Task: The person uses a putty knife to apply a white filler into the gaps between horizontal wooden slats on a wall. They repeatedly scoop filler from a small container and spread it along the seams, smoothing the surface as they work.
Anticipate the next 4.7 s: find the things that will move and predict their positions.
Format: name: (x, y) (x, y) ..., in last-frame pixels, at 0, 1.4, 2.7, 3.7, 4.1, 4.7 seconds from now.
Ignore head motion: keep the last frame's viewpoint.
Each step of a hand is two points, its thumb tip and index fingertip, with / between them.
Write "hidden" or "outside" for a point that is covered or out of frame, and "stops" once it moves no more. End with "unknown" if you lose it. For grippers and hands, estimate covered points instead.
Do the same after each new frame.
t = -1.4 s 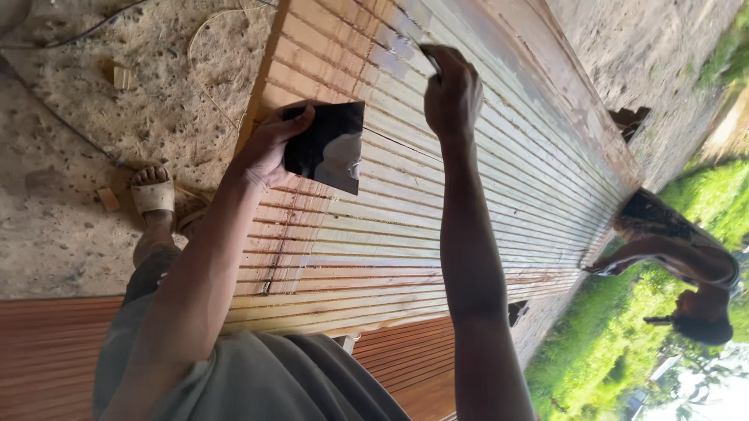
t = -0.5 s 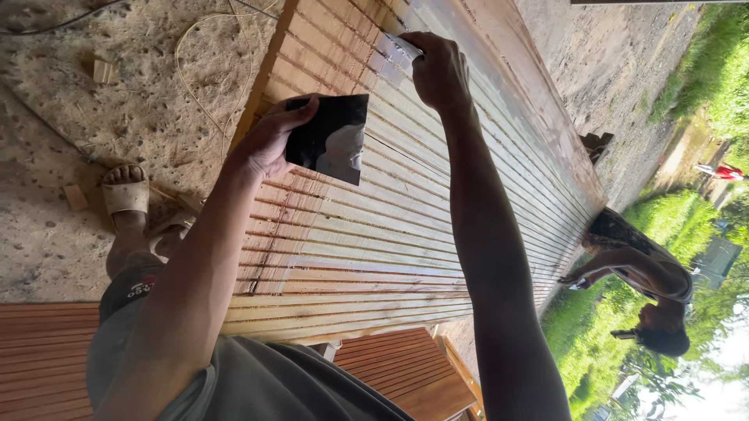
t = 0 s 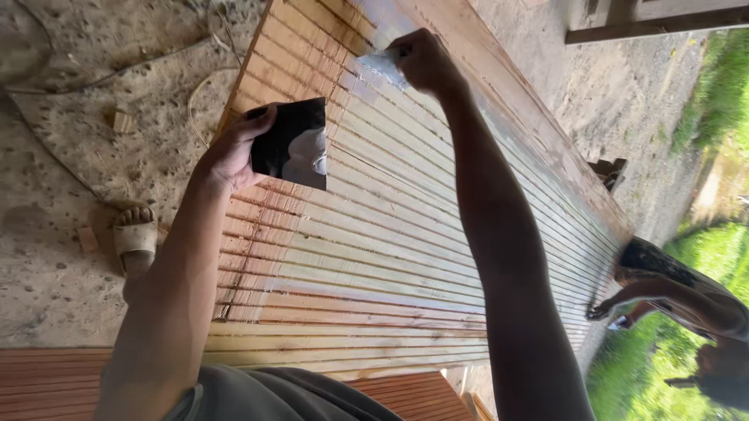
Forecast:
wide dark scraper with filler: (290, 143) (287, 145) (287, 146) (288, 146) (287, 138) (264, 126)
small black-handled putty knife: (384, 63) (402, 62) (383, 47) (369, 78) (366, 131) (363, 146)
left hand: (284, 91)/(309, 102) (280, 98)/(307, 106) (280, 99)/(300, 107) (281, 103)/(298, 109) (274, 103)/(287, 104) (232, 103)/(246, 99)
right hand: (390, 50)/(378, 41) (420, 56)/(407, 48) (398, 42)/(374, 28) (380, 76)/(364, 69) (385, 147)/(361, 128) (362, 151)/(356, 139)

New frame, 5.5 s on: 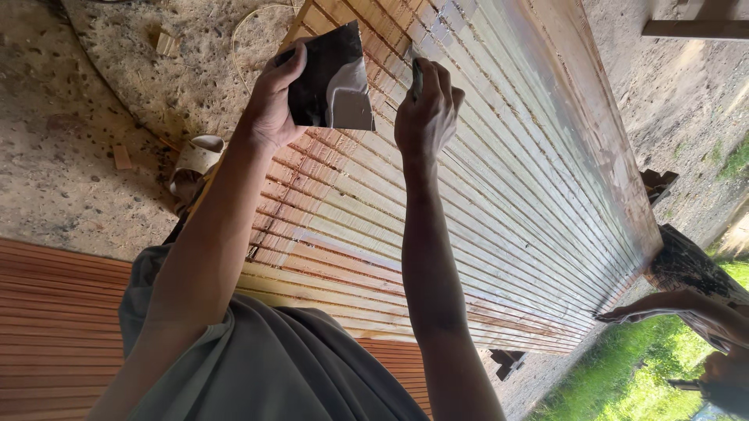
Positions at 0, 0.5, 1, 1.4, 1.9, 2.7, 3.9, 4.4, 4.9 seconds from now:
wide dark scraper with filler: (328, 82) (329, 80) (332, 79) (332, 77) (330, 78) (330, 79) (367, 235) (279, 234) (321, 276)
small black-handled putty knife: (415, 70) (408, 73) (412, 87) (403, 91) (398, 94) (390, 106) (383, 289) (359, 329) (388, 268)
left hand: (305, 33)/(331, 32) (302, 42)/(328, 38) (302, 43)/(326, 38) (307, 38)/(333, 34) (304, 40)/(331, 36) (304, 43)/(329, 35) (365, 228)/(359, 234) (258, 212)/(266, 223) (297, 243)/(322, 226)
right hand: (419, 81)/(420, 58) (418, 87)/(411, 61) (418, 102)/(413, 77) (403, 114)/(408, 77) (406, 121)/(402, 87) (392, 137)/(396, 97) (378, 286)/(377, 272) (370, 364)/(367, 347) (370, 289)/(373, 268)

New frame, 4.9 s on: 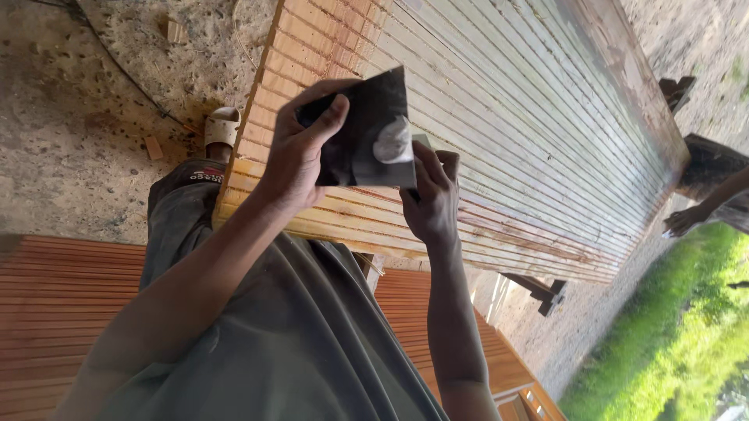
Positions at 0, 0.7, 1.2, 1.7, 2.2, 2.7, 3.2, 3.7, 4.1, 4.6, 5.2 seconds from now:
wide dark scraper with filler: (365, 133) (274, 31) (258, 51) (245, 43) (241, 36) (229, 41) (233, 41) (221, 42) (223, 46) (212, 34) (212, 35)
small black-handled putty knife: (420, 150) (388, 81) (394, 47) (391, 47) (392, 68) (388, 58) (384, 69) (383, 70) (375, 80) (406, 53) (394, 47)
left hand: (341, 97)/(358, 88) (249, 7)/(257, 5) (231, 26)/(238, 26) (214, 19)/(218, 28) (207, 9)/(214, 12) (192, 15)/(197, 27) (194, 15)/(199, 24) (180, 16)/(185, 24) (183, 24)/(187, 27) (168, 15)/(169, 11) (165, 11)/(172, 16)
right hand: (406, 177)/(406, 150) (383, 95)/(384, 64) (386, 71)/(394, 30) (385, 70)/(392, 30) (394, 88)/(393, 47) (383, 82)/(387, 41) (383, 93)/(384, 54) (381, 97)/(383, 54) (378, 105)/(376, 67) (421, 64)/(406, 45) (409, 53)/(390, 40)

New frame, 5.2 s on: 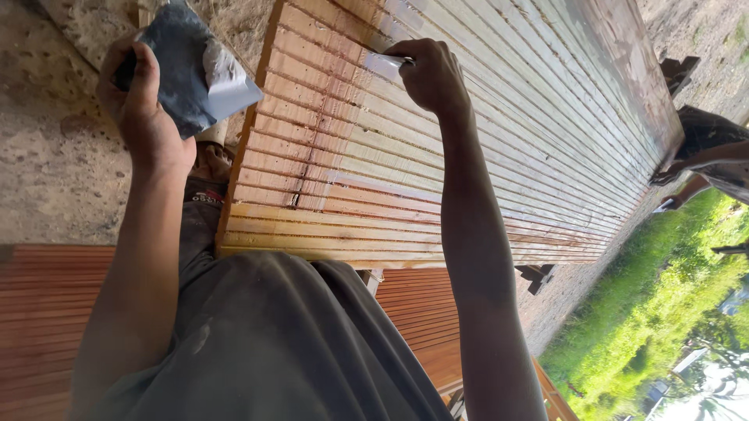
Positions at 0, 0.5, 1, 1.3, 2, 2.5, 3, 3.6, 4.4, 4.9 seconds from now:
wide dark scraper with filler: (195, 68) (175, 71) (176, 74) (191, 76) (193, 84) (191, 82) (194, 79) (264, 98) (246, 95) (234, 91)
small black-handled putty knife: (392, 60) (381, 71) (386, 76) (384, 74) (372, 104) (374, 107) (362, 125) (350, 150) (366, 128) (361, 129)
left hand: (141, 49)/(149, 51) (117, 52)/(125, 54) (116, 53)/(114, 43) (131, 58)/(119, 45) (136, 63)/(142, 62) (134, 64)/(127, 53) (135, 62)/(131, 48) (229, 79)/(233, 71) (208, 71)/(221, 76) (193, 69)/(205, 76)
right hand: (409, 66)/(387, 52) (400, 88)/(383, 65) (400, 86)/(380, 69) (403, 84)/(382, 69) (380, 118)/(374, 91) (382, 123)/(373, 94) (372, 134)/(363, 110) (356, 153)/(345, 132) (360, 148)/(362, 117) (356, 152)/(357, 121)

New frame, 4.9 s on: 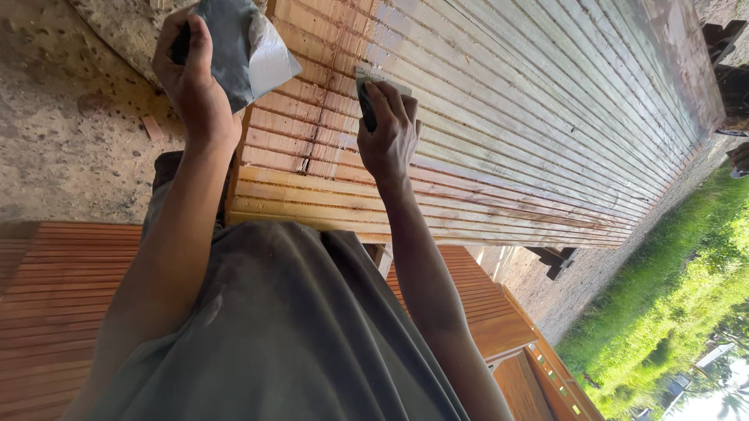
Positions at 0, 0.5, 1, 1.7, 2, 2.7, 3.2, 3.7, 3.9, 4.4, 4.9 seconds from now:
wide dark scraper with filler: (239, 49) (228, 52) (231, 52) (211, 50) (203, 51) (222, 48) (204, 51) (206, 52) (220, 51) (228, 51) (232, 53)
small black-handled putty knife: (372, 94) (370, 112) (362, 114) (387, 83) (380, 90) (379, 87) (368, 110) (368, 99) (373, 102) (365, 117) (366, 127)
left hand: (196, 24)/(209, 32) (181, 27)/(192, 33) (184, 25)/(196, 35) (163, 21)/(174, 38) (151, 19)/(163, 31) (164, 22)/(165, 5) (151, 27)/(149, 5) (152, 30)/(142, 8) (162, 27)/(156, 0) (179, 28)/(185, 22) (179, 30)/(175, 28)
right hand: (367, 118)/(368, 84) (365, 138)/(364, 100) (359, 141)/(356, 106) (403, 101)/(387, 84) (398, 96)/(379, 81) (395, 93)/(376, 80) (377, 125)/(369, 97) (384, 113)/(364, 97) (388, 106)/(367, 91) (364, 141)/(359, 111) (380, 143)/(368, 119)

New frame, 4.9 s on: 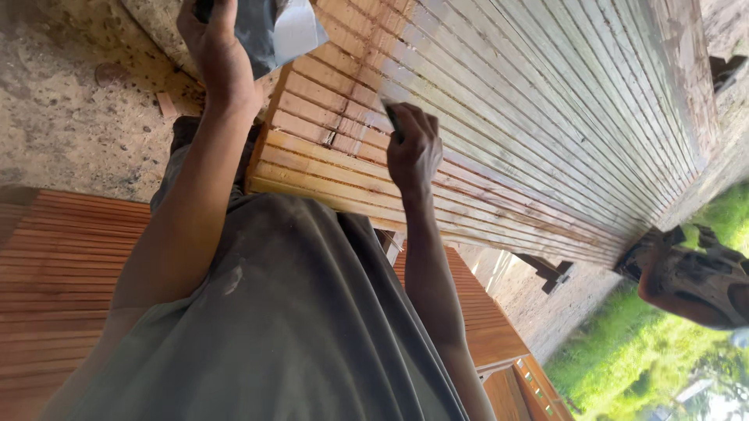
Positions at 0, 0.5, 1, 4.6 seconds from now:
wide dark scraper with filler: (269, 23) (261, 28) (263, 40) (257, 51)
small black-handled putty knife: (391, 112) (392, 104) (382, 118) (371, 163)
left hand: outside outside (213, 8)/outside (200, 17)/(178, 4)
right hand: (403, 130)/(394, 104) (404, 117)/(390, 100) (377, 143)/(377, 115) (369, 178)/(368, 153)

